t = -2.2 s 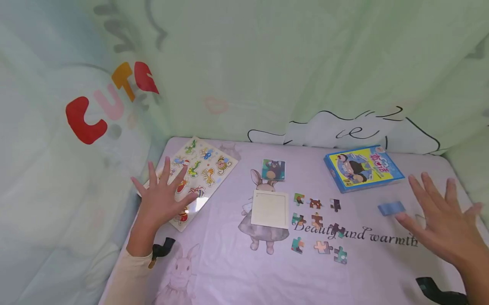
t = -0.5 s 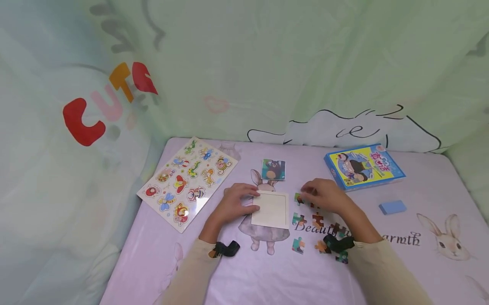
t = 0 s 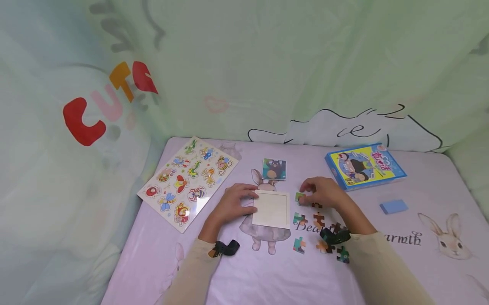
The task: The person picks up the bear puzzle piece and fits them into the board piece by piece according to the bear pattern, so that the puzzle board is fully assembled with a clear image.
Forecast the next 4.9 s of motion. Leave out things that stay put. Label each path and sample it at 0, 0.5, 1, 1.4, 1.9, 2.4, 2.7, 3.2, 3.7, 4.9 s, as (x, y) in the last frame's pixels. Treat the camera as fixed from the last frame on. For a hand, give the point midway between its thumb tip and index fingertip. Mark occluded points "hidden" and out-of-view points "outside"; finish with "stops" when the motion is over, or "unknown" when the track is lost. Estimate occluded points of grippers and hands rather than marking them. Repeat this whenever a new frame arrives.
green corner puzzle piece: (300, 198) (300, 197) (300, 194) (301, 191) (293, 192) (278, 196) (269, 197) (262, 198) stops
right hand: (310, 196) (312, 198) (314, 195) (313, 191) (303, 191) (287, 194) (281, 194) (276, 195) stops

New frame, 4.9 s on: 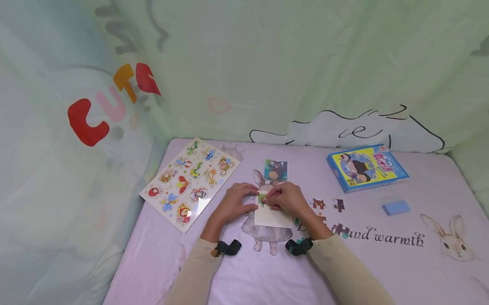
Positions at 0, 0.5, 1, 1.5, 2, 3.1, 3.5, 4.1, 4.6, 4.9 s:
right hand: (278, 200) (279, 199) (279, 201) (279, 201) (280, 200) (322, 196) (327, 200) (328, 203) (329, 203) (324, 201)

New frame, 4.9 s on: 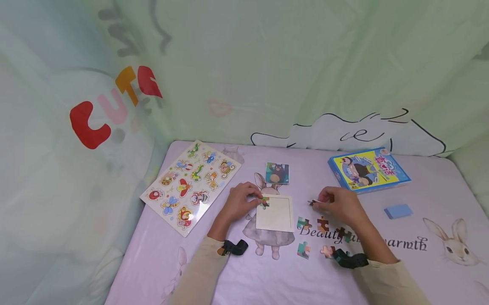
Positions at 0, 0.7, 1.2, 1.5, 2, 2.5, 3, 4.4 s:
brown bear-face puzzle piece: (314, 203) (291, 203) (279, 202) (275, 201) stops
right hand: (326, 204) (303, 198) (294, 197) (290, 198) (288, 198) (289, 198) (292, 200) (291, 202)

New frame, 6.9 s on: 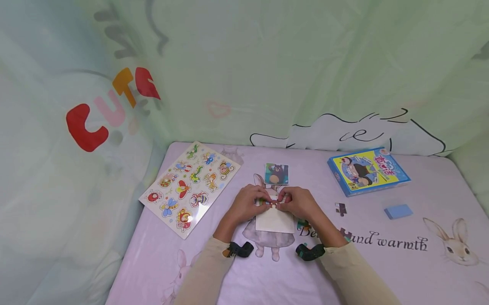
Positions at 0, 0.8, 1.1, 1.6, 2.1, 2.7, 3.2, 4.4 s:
dark purple corner puzzle piece: (340, 208) (340, 208) (340, 208) (340, 208) (340, 208) (341, 208) (339, 207) (293, 202)

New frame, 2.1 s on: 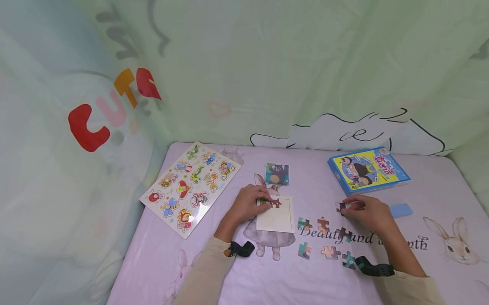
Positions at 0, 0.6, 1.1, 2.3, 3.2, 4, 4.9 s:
dark purple corner puzzle piece: (341, 208) (342, 207) (339, 206) (293, 202) (284, 203) stops
right hand: (354, 207) (354, 209) (352, 204) (306, 199) (297, 199) stops

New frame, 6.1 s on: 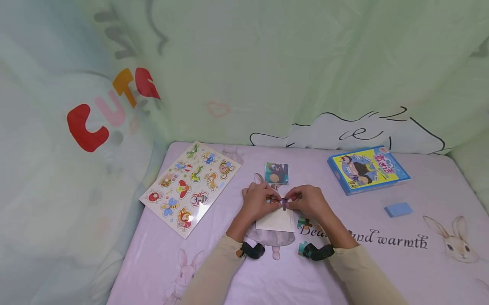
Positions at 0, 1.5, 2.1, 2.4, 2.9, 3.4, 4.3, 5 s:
teal edge puzzle piece: (303, 223) (303, 223) (303, 223) (302, 222) (302, 223) (302, 222) (293, 215) (275, 212)
left hand: (291, 201) (277, 200) stops
right hand: (296, 202) (299, 201) (314, 218) (314, 221) (314, 223) (316, 223) (305, 214) (290, 209)

